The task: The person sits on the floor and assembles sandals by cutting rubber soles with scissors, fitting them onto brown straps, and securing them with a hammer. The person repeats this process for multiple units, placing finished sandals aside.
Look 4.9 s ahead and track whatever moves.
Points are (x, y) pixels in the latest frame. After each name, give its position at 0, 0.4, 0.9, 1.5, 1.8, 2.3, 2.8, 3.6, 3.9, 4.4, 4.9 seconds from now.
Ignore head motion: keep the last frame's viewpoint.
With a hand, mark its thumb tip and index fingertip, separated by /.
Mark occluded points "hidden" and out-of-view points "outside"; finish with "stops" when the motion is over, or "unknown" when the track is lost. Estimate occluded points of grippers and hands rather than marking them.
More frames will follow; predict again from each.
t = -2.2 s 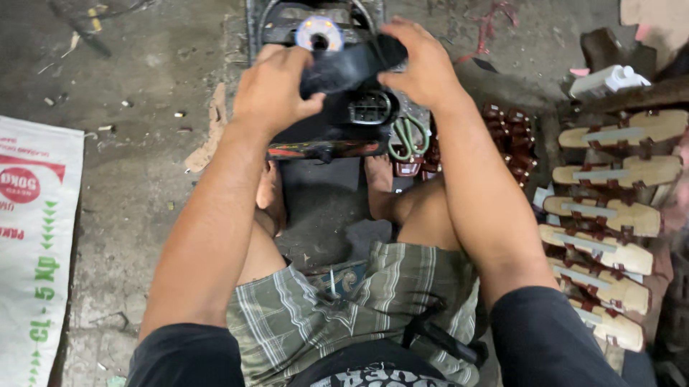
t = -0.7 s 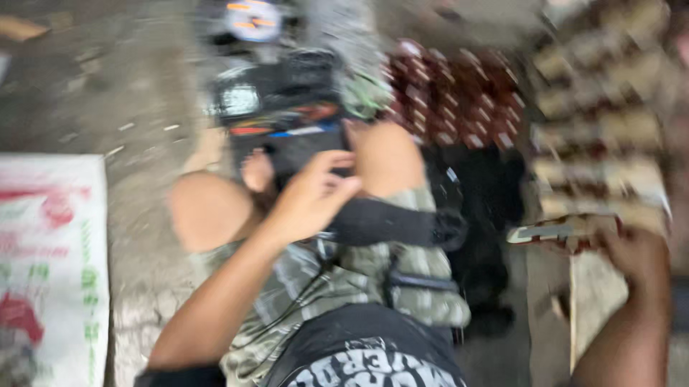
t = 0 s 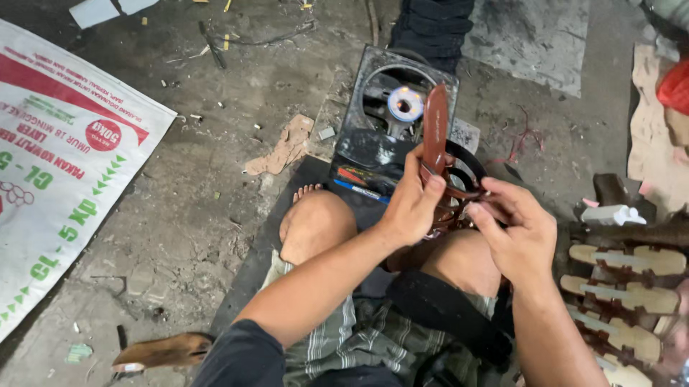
black rubber sole: (450, 314) (450, 314) (450, 314) (450, 314) (450, 314) (441, 309) (594, 372) (429, 374) (414, 379) (412, 375) (407, 378)
brown strapped sandal upper: (439, 161) (423, 110) (391, 73) (444, 112) (436, 131) (405, 290) (394, 328) (391, 324) (392, 315) (392, 316) (384, 320)
left hand: (438, 177)/(430, 142) (452, 154)/(399, 112) (455, 180)/(430, 152) (443, 188)/(422, 155) (409, 123)/(367, 95) (413, 261)/(416, 233) (399, 280)/(404, 266) (378, 300)/(388, 261) (370, 306)/(397, 269) (376, 316)/(406, 287) (404, 349)/(408, 294)
right hand: (475, 209)/(488, 183) (477, 134)/(487, 120) (401, 62)/(413, 55) (461, 109)/(462, 98) (486, 142)/(490, 128) (472, 343)/(485, 323) (595, 382)/(657, 357) (451, 344)/(443, 316) (433, 351)/(432, 323) (426, 350)/(429, 318) (422, 353)/(424, 320)

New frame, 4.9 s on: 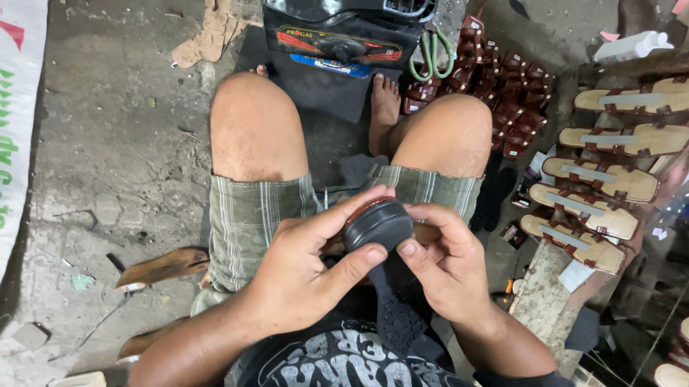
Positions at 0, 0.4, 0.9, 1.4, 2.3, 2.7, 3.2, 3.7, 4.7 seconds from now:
black rubber sole: (392, 269) (380, 261) (406, 223) (408, 220) (410, 238) (415, 264) (420, 261) (397, 273) (353, 204)
brown strapped sandal upper: (357, 220) (377, 206) (398, 191) (392, 189) (395, 219) (409, 235) (412, 239) (409, 251) (369, 236)
left hand: (380, 255)/(382, 188) (350, 228)/(355, 178) (323, 272)/(318, 198) (378, 256)/(366, 229) (376, 254)/(358, 193) (406, 273)/(417, 245) (397, 272)/(385, 242) (388, 283)/(375, 248) (280, 156)/(280, 123)
right hand: (406, 246)/(408, 211) (391, 266)/(403, 213) (480, 210)/(484, 194) (435, 205)/(449, 185) (450, 228)/(451, 215) (433, 272)/(441, 251) (434, 270)/(448, 249) (455, 268)/(462, 259) (456, 250)/(467, 208)

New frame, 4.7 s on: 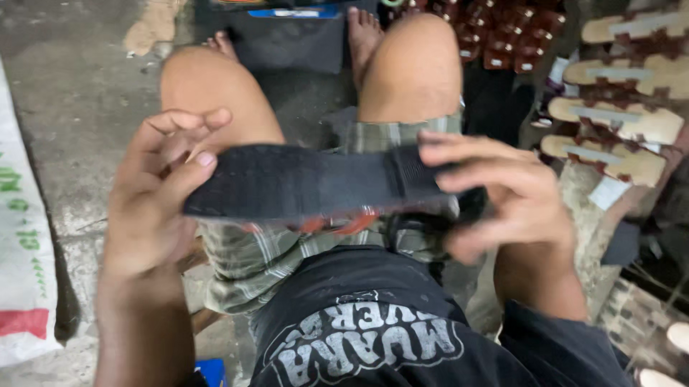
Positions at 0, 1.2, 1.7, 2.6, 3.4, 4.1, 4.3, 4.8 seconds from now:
black rubber sole: (321, 183) (369, 93) (369, 117) (363, 144) (411, 198) (370, 243) (366, 245) (336, 231)
brown strapped sandal upper: (323, 224) (357, 113) (346, 130) (337, 155) (375, 213) (371, 259) (367, 262) (338, 247)
left hand: (204, 161)/(197, 122) (383, 109)/(373, 88) (390, 134)/(387, 119) (402, 163)/(397, 150) (397, 213)/(386, 206) (369, 266)/(341, 231) (364, 270)/(334, 237) (343, 250)/(332, 203)
right hand: (427, 216)/(431, 165) (434, 103)/(441, 88) (435, 129)/(441, 103) (416, 167)/(426, 129) (454, 216)/(452, 175) (383, 281)/(368, 226) (382, 280)/(367, 231) (417, 253)/(389, 222)

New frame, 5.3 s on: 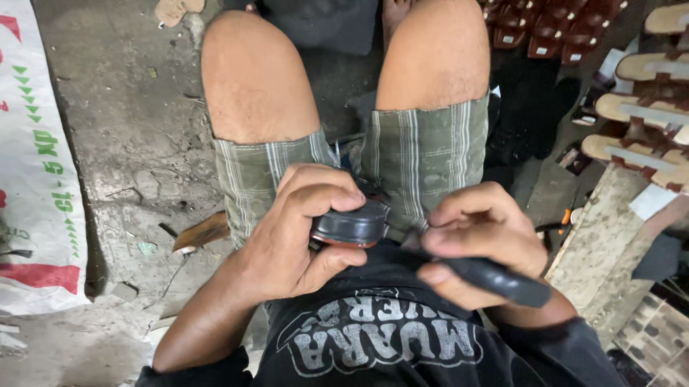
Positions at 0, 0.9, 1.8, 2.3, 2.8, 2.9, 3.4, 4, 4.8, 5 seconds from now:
black rubber sole: (351, 220) (357, 260) (344, 258) (348, 241) (340, 225) (337, 216) (343, 226) (342, 206) (343, 201) (330, 184)
brown strapped sandal upper: (344, 241) (350, 272) (332, 268) (343, 259) (335, 243) (347, 250) (356, 257) (358, 239) (356, 232) (357, 226)
black-handled hammer: (479, 271) (477, 282) (467, 288) (457, 278) (474, 271) (461, 255) (467, 268) (448, 240) (438, 244) (429, 199)
left hand: (366, 257)/(349, 197) (374, 294)/(388, 236) (373, 284)/(377, 250) (376, 282)/(360, 219) (368, 258)/(346, 201) (351, 246)/(337, 198) (363, 256)/(340, 203) (358, 238)/(337, 187) (361, 233)/(335, 176) (348, 219)/(336, 156)
right hand: (426, 264)/(440, 235) (425, 269)/(435, 250) (418, 275)/(427, 256) (397, 264)/(405, 244) (395, 254)/(401, 235) (395, 244)/(400, 223) (383, 243)/(391, 222) (384, 226)/(388, 209) (373, 228)/(379, 212) (383, 217)/(378, 199)

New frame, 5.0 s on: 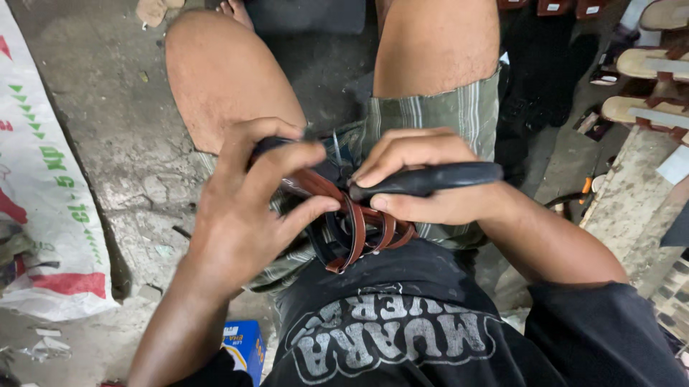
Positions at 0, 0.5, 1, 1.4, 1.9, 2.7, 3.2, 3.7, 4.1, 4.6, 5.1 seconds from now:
black rubber sole: (312, 175) (330, 197) (333, 201) (323, 180) (346, 172) (374, 163) (378, 175) (380, 169) (392, 180) (365, 195) (373, 203)
brown strapped sandal upper: (347, 218) (353, 229) (353, 231) (335, 211) (371, 85) (349, 170) (350, 178) (350, 171) (358, 185) (340, 199) (344, 205)
black-handled hammer: (425, 181) (427, 182) (426, 174) (542, 101) (468, 182) (450, 249) (458, 238) (467, 224) (474, 226) (460, 228) (479, 242)
left hand: (338, 210)/(314, 144) (340, 225)/(314, 168) (344, 228)/(329, 177) (263, 197)/(226, 144) (380, 228)/(293, 117) (380, 240)/(320, 107) (371, 252)/(327, 128) (369, 231)/(320, 134) (384, 231)/(327, 151) (364, 269)/(303, 97) (374, 260)/(327, 128)
right hand: (376, 204)/(369, 186) (379, 220)/(369, 204) (378, 220)/(367, 202) (457, 129)/(456, 105) (406, 188)/(416, 150) (408, 247)/(407, 234) (411, 246)/(411, 237) (417, 232)/(421, 222) (410, 252)/(412, 240) (409, 237)/(413, 227) (419, 252)/(422, 241)

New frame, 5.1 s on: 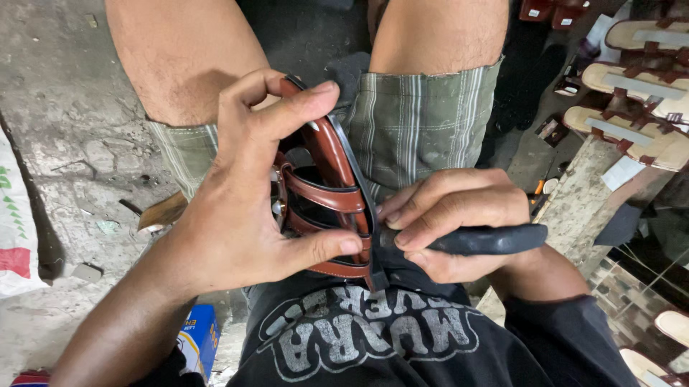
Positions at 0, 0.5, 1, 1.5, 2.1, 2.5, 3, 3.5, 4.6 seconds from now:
black rubber sole: (364, 193) (373, 195) (380, 199) (378, 163) (372, 172) (384, 180) (386, 181) (397, 198) (355, 208)
brown strapped sandal upper: (332, 193) (335, 195) (340, 204) (336, 173) (343, 184) (355, 189) (350, 193) (352, 194) (329, 203)
black-handled hammer: (468, 240) (479, 240) (491, 233) (507, 211) (485, 210) (506, 217) (507, 216) (552, 256) (444, 239)
left hand: (358, 256)/(322, 103) (367, 254)/(335, 114) (366, 233)/(354, 120) (367, 209)/(350, 88) (373, 225)/(367, 139) (380, 234)/(384, 152) (380, 212)/(389, 160) (393, 259)/(378, 71) (361, 260)/(380, 219)
right hand: (406, 249)/(409, 237) (406, 248)/(406, 241) (419, 245)/(421, 232) (423, 220)/(422, 206) (415, 224)/(417, 211) (425, 236)/(422, 228) (423, 219)/(430, 212) (450, 252)/(454, 240) (390, 255)/(392, 249)

